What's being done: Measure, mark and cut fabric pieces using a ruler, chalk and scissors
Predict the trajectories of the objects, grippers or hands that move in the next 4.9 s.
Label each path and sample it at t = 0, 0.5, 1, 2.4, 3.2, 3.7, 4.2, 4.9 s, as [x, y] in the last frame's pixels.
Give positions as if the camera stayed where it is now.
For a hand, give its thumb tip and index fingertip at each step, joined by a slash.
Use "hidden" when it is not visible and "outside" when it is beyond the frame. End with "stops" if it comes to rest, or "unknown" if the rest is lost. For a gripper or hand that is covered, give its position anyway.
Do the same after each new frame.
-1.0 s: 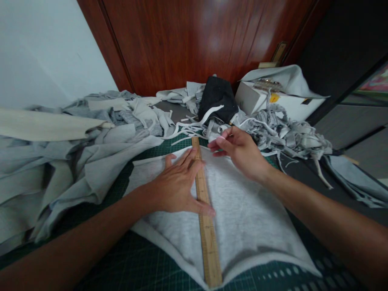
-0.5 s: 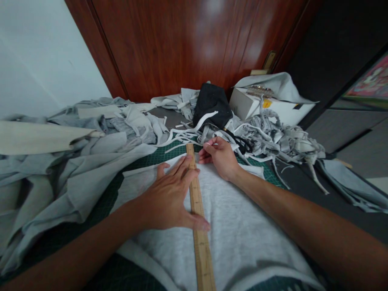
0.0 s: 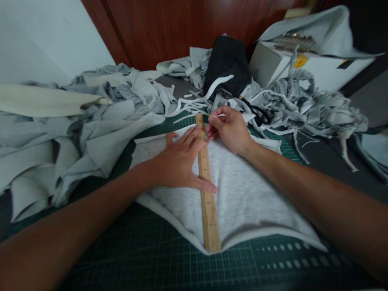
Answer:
pink tailor's chalk: [217, 117] [210, 120] [212, 117] [213, 116] [205, 122] [204, 121] [203, 123] [203, 126]
left hand: [214, 195]/[209, 145] [214, 196]/[207, 147] [213, 196]/[206, 146] [210, 192]/[205, 147] [213, 195]/[203, 138] [214, 199]/[204, 138] [213, 203]/[204, 138] [214, 199]/[204, 134]
right hand: [205, 117]/[211, 118] [202, 121]/[206, 123] [209, 117]/[210, 117] [207, 114]/[212, 113] [204, 124]/[204, 122] [205, 120]/[202, 118] [204, 122]/[201, 122] [205, 126]/[203, 125]

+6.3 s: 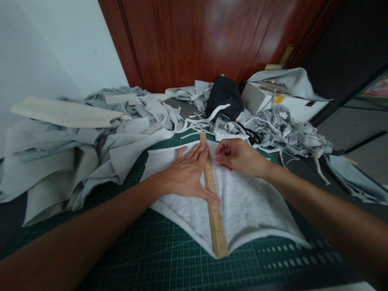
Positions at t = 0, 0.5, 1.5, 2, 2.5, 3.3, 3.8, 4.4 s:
pink tailor's chalk: [216, 159] [212, 160] [211, 153] [218, 189] [220, 199] [214, 165] [224, 213] [237, 272]
right hand: [216, 161]/[217, 159] [215, 161]/[212, 159] [213, 151]/[212, 151] [221, 190]/[220, 191] [225, 199]/[223, 198] [216, 164]/[215, 162] [225, 218]/[229, 222] [239, 270]/[241, 276]

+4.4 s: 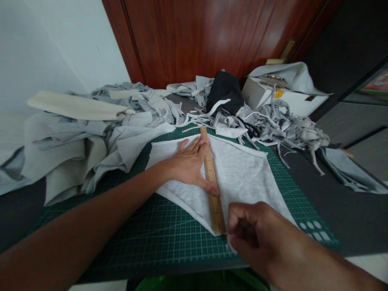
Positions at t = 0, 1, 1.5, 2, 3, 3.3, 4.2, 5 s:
wooden ruler: [211, 176] [211, 176] [211, 175] [210, 179] [191, 197] [195, 196] [195, 196] [192, 189]
pink tailor's chalk: [231, 243] [225, 216] [232, 159] [221, 146] [235, 178] [240, 172] [236, 148] hidden
light grey fabric panel: [224, 181] [224, 181] [224, 181] [224, 181] [221, 203] [222, 204] [223, 195] [222, 190]
left hand: [217, 193]/[210, 140] [217, 196]/[208, 141] [218, 195]/[209, 140] [215, 195]/[211, 146] [195, 184]/[194, 163] [170, 191]/[176, 174] [158, 196]/[173, 177] [192, 189]/[198, 185]
right hand: [233, 242]/[235, 246] [225, 218]/[230, 220] [228, 160]/[231, 161] [221, 146]/[222, 147] [236, 178]/[237, 180] [241, 174]/[243, 178] [236, 147]/[233, 147] [258, 127]/[255, 119]

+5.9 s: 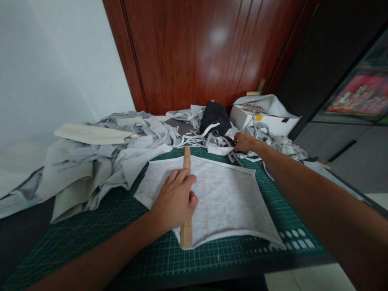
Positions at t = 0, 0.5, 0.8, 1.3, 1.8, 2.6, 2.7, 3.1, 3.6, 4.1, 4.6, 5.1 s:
wooden ruler: [187, 192] [188, 180] [187, 182] [171, 162] [166, 175] stops
light grey fabric panel: [212, 196] [210, 186] [209, 188] [202, 186] [199, 186] [205, 183] [206, 184] [205, 181] [206, 182] [207, 181] [206, 182] [209, 183]
black tailor's scissors: [233, 145] [239, 129] [231, 139] [223, 155] [224, 158] [231, 157] [231, 158] [232, 159] [231, 158] [231, 158] [230, 158] [232, 151]
left hand: [190, 193]/[197, 187] [192, 181]/[195, 175] [191, 180]/[195, 176] [175, 183]/[181, 175] [190, 232]/[197, 225] [213, 226]/[198, 197] [212, 225]/[190, 196] [204, 200]/[181, 186] [196, 191]/[190, 185] [207, 200]/[200, 187] [214, 199]/[196, 190] [222, 205]/[208, 180]
right hand: [232, 146]/[233, 141] [230, 126]/[235, 131] [227, 146]/[223, 142] [223, 164]/[218, 160] [222, 166]/[219, 163] [224, 166]/[220, 162] [224, 166]/[220, 162] [224, 166]/[221, 163] [224, 166]/[221, 163] [224, 165]/[220, 162] [224, 165]/[221, 162] [226, 162]/[222, 154]

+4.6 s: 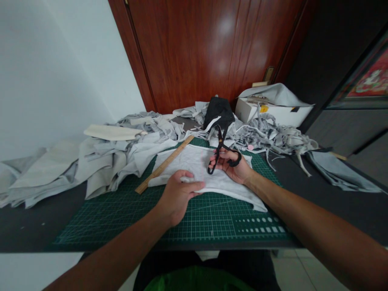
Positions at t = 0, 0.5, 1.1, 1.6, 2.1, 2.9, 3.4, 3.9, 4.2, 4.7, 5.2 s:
light grey fabric panel: [202, 170] [205, 171] [193, 144] [184, 136] [189, 144] [190, 148] [192, 150] [188, 142] [180, 143] [181, 139] [180, 132]
black tailor's scissors: [220, 146] [222, 141] [209, 172] [204, 174] [204, 171] [207, 182] [207, 179] [195, 152] [187, 147] [191, 148] [192, 148]
left hand: [207, 184]/[193, 176] [213, 188]/[204, 168] [196, 136]/[184, 119] [189, 134]/[176, 113] [186, 138]/[176, 118] [192, 137]/[179, 122] [194, 138]/[181, 126] [187, 128]/[177, 113] [177, 129]/[167, 116] [184, 131]/[170, 113] [187, 135]/[172, 114]
right hand: [220, 155]/[217, 152] [221, 152]/[218, 144] [212, 193]/[206, 185] [201, 196]/[201, 189] [199, 193]/[200, 184] [205, 211]/[201, 195] [202, 207]/[200, 195] [191, 169]/[191, 163] [186, 163]/[184, 156] [187, 166]/[188, 159] [190, 167]/[190, 159]

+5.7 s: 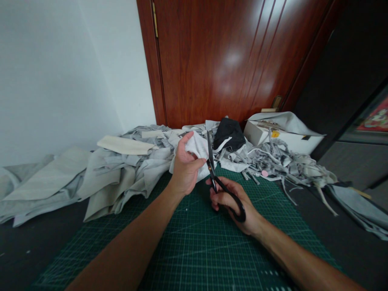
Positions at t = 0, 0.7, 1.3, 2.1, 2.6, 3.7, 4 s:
light grey fabric panel: [199, 153] [199, 153] [199, 154] [198, 162] [195, 156] [193, 157] [193, 158]
black tailor's scissors: [213, 175] [214, 178] [214, 179] [211, 181] [211, 180] [209, 182] [209, 183]
left hand: [210, 160]/[194, 133] [210, 162]/[194, 132] [209, 162]/[194, 133] [199, 147]/[186, 141] [203, 156]/[187, 139] [204, 162]/[181, 134] [206, 163]/[181, 133]
right hand: [212, 196]/[209, 186] [211, 197]/[210, 190] [209, 198]/[211, 191] [204, 199]/[207, 193] [205, 202]/[208, 194] stops

